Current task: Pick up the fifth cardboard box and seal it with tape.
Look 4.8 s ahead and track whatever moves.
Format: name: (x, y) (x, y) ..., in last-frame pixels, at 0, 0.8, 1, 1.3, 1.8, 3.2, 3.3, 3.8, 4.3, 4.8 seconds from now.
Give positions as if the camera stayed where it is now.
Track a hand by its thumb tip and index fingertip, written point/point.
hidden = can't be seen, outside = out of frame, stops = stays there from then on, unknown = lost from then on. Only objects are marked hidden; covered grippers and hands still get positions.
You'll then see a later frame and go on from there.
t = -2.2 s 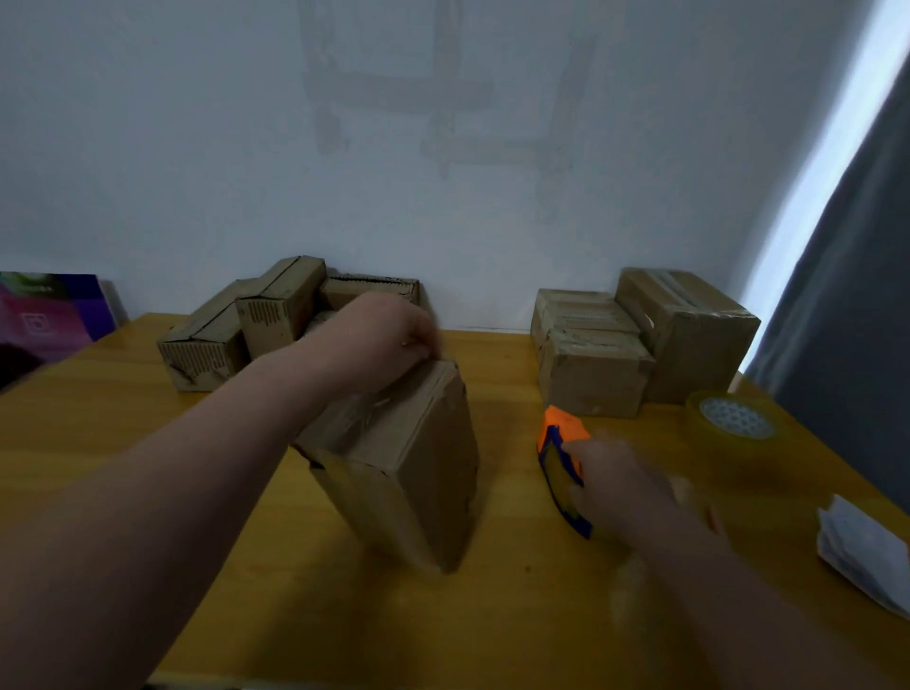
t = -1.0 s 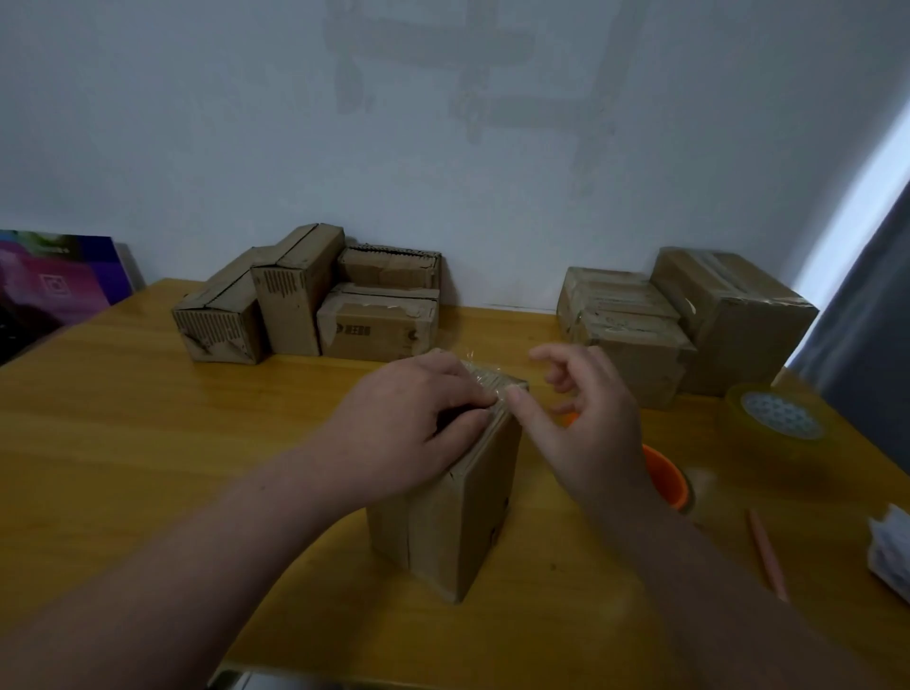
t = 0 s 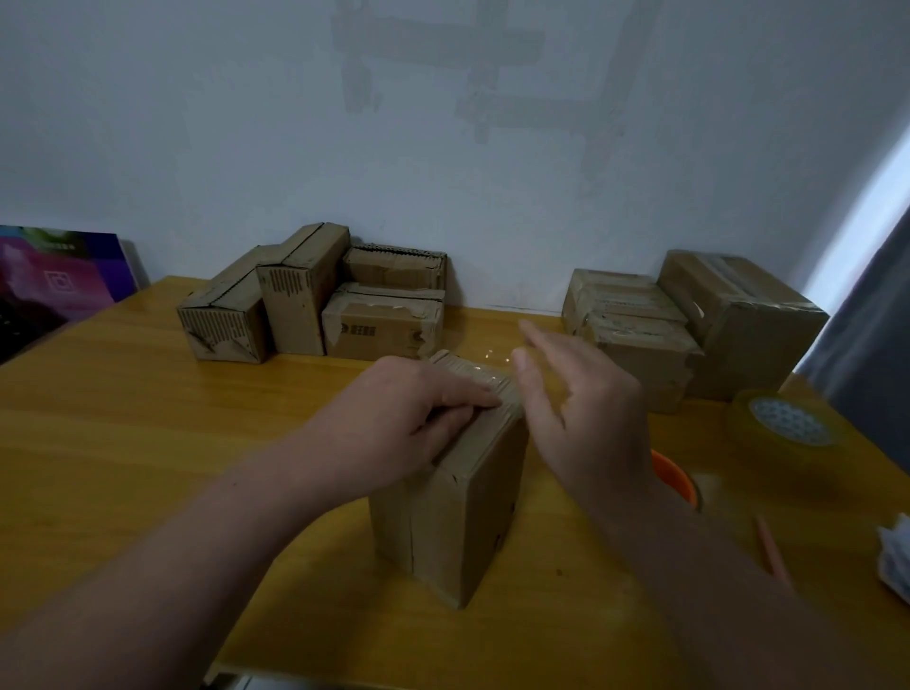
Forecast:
taped brown cardboard box: (448, 487) (445, 486) (445, 487) (446, 489) (451, 486) (453, 496) (454, 496) (444, 480) (477, 312) (508, 285)
left hand: (475, 407)/(506, 390) (458, 381)/(467, 347) (461, 385)/(479, 351) (453, 389)/(491, 351) (454, 403)/(477, 387) (511, 453)/(470, 362) (509, 442)/(465, 361) (461, 439)/(440, 376) (419, 278)/(411, 257) (405, 342)/(407, 284)
right hand: (519, 350)/(524, 328) (477, 419)/(452, 375) (478, 419)/(454, 374) (459, 425)/(450, 378) (482, 420)/(497, 356) (490, 516)/(465, 361) (504, 519)/(475, 368) (494, 447)/(491, 332) (467, 338)/(486, 228) (507, 300)/(478, 238)

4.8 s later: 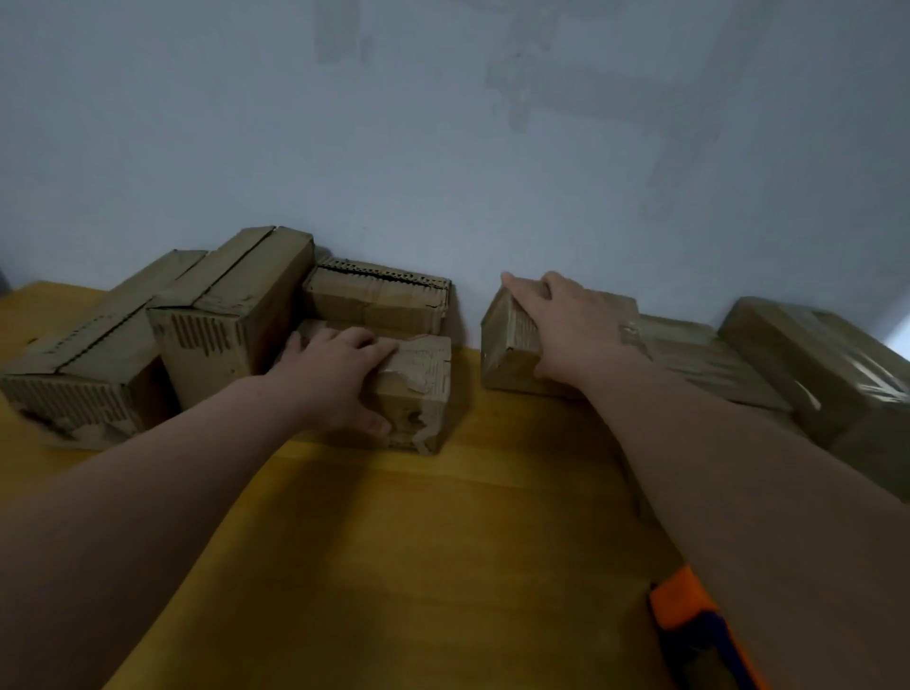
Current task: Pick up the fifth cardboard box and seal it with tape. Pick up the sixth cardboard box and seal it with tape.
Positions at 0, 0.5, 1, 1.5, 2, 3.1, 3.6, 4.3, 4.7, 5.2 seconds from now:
taped brown cardboard box: (547, 341) (551, 343) (551, 338) (567, 357) stops
printed cardboard box with torn surface: (373, 387) (373, 382) (406, 433) outside outside outside stops
orange and blue tape dispenser: (704, 637) (704, 637) (704, 637) (679, 627) (686, 574) (594, 549) (596, 573) (657, 613) (657, 610) (650, 607)
left hand: (394, 423)/(398, 330) (407, 419)/(406, 329) (448, 475)/(448, 374) outside/(569, 559) (510, 687)/(495, 595) (463, 618)/(491, 643) (456, 683)/outside outside outside outside/(390, 640)
right hand: (541, 360)/(506, 269) (539, 328)/(504, 290) (515, 378)/(516, 305) (672, 651)/(676, 580) outside/(811, 602) outside/(818, 680) outside outside outside outside

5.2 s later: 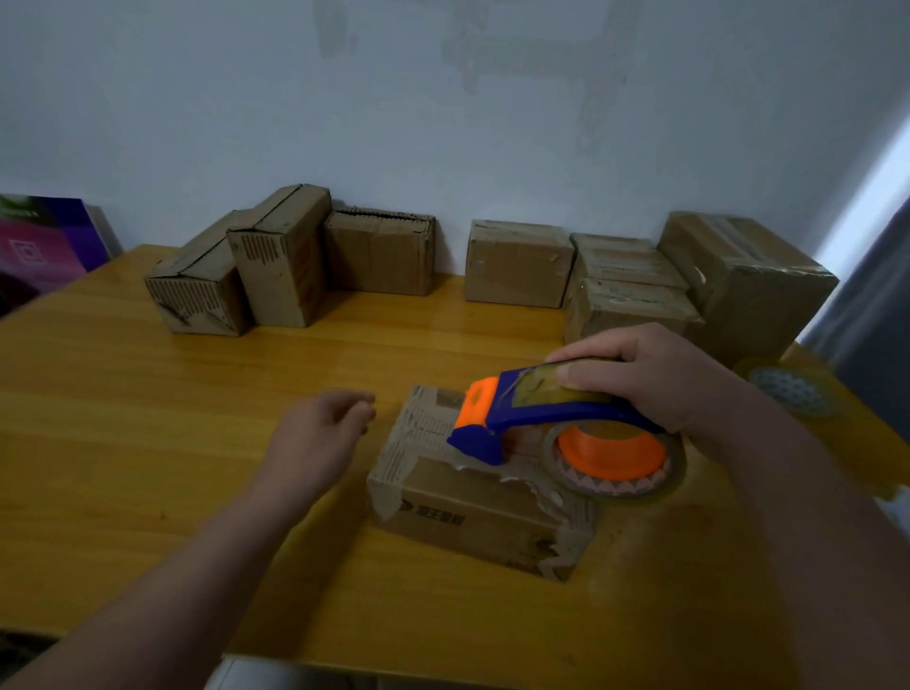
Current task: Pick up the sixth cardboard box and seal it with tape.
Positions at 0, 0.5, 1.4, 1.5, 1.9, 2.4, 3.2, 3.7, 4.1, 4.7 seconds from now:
printed cardboard box with torn surface: (481, 484) (486, 488) (488, 489) (487, 489) (489, 478) (483, 471) (447, 442) (440, 438) (429, 426) (428, 426)
orange and blue tape dispenser: (569, 423) (565, 420) (567, 423) (565, 423) (544, 421) (631, 475) (632, 495) (604, 499) (580, 490) (608, 508)
left hand: (368, 400)/(376, 390) (427, 437)/(407, 392) (490, 491)/(472, 398) (496, 498)/(480, 405) (456, 478)/(470, 387) (474, 487)/(471, 378) (456, 463)/(475, 382) (502, 502)/(509, 395) (472, 474)/(499, 396) (470, 472)/(498, 396)
right hand: (551, 368)/(533, 369) (544, 367)/(528, 366) (557, 363)/(540, 360) (555, 361)/(537, 362) (540, 362)/(528, 356) (634, 428)/(616, 409) (642, 443)/(612, 420) (612, 448)/(605, 430) (601, 444)/(588, 425) (650, 475)/(611, 439)

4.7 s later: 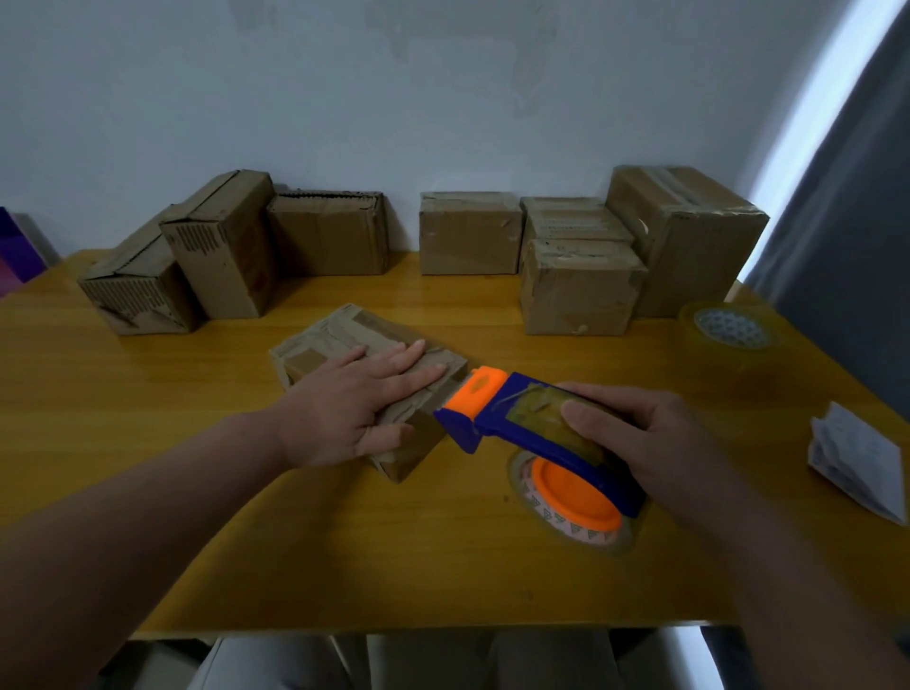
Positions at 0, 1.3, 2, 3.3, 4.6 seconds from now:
printed cardboard box with torn surface: (370, 390) (374, 393) (370, 393) (429, 398) (423, 398)
orange and blue tape dispenser: (543, 445) (535, 461) (528, 435) (559, 353) (553, 397)
left hand: (417, 431)/(446, 358) (418, 427)/(450, 357) (421, 430)/(453, 363) (415, 441)/(450, 375) (347, 357)/(338, 371)
right hand: (576, 409)/(546, 382) (538, 399)/(527, 394) (523, 378)/(537, 396) (590, 363)/(556, 320) (564, 422)/(527, 320)

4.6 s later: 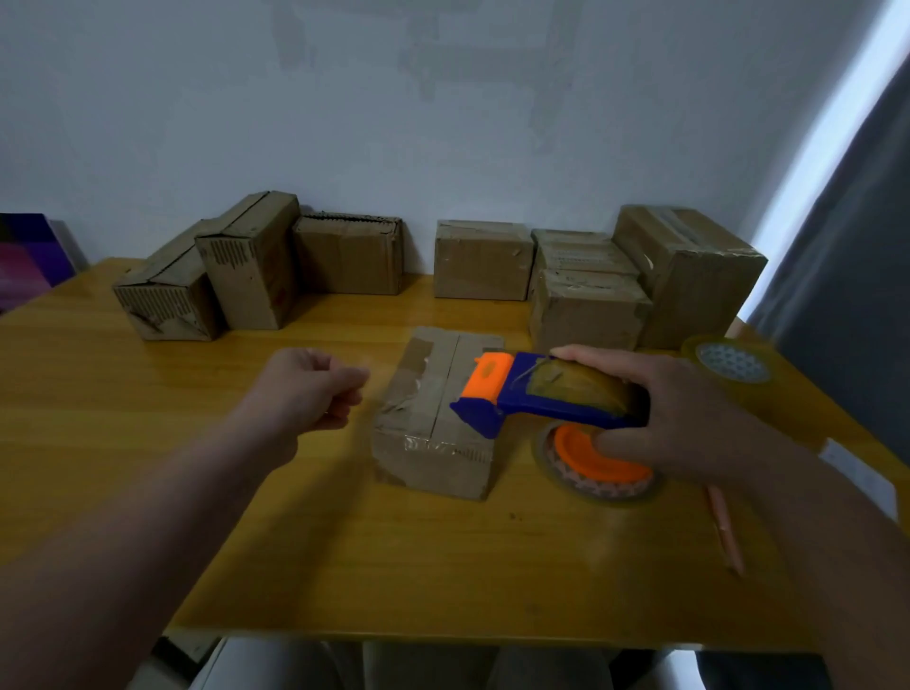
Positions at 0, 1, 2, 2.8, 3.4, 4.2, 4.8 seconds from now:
printed cardboard box with torn surface: (438, 413) (438, 413) (439, 411) (422, 395) stops
orange and blue tape dispenser: (564, 415) (538, 439) (527, 447) (475, 427) (529, 454) (569, 490) (565, 479)
left hand: (369, 370)/(360, 383) (368, 415)/(357, 445) (422, 468)/(414, 367) (374, 450)/(412, 380) (425, 483)/(458, 388) (454, 484)/(463, 396) (414, 445)/(467, 389)
right hand: (574, 440)/(542, 343) (558, 470)/(526, 375) (569, 489)/(537, 384) (493, 460)/(476, 363) (531, 480)/(512, 384) (541, 488)/(512, 411) (536, 463)/(526, 411)

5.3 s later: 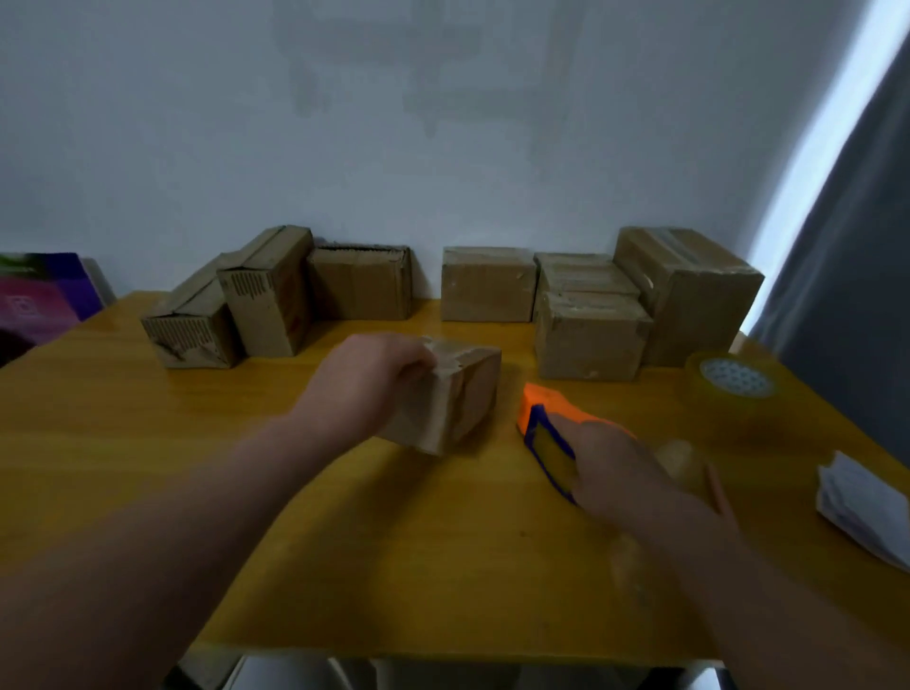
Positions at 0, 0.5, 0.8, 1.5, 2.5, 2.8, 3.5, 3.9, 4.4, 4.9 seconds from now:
printed cardboard box with torn surface: (438, 394) (426, 446) (433, 454) (410, 459) (401, 454) (402, 450) (409, 455) (405, 454) stops
left hand: (422, 358)/(441, 351) (465, 321)/(467, 295) (474, 364)/(481, 368) (415, 397)/(435, 383) (423, 376)/(364, 279) (416, 382)/(429, 323) (391, 372)/(435, 336) (396, 375)/(418, 369) (387, 369)/(391, 376) (396, 367)/(395, 381)
right hand: (578, 480)/(547, 398) (474, 380)/(464, 349) (476, 413)/(466, 381) (435, 399)/(415, 409) (373, 415)/(405, 343) (369, 436)/(406, 366) (380, 441)/(439, 307) (414, 468)/(429, 328) (426, 478)/(405, 321) (456, 470)/(400, 324)

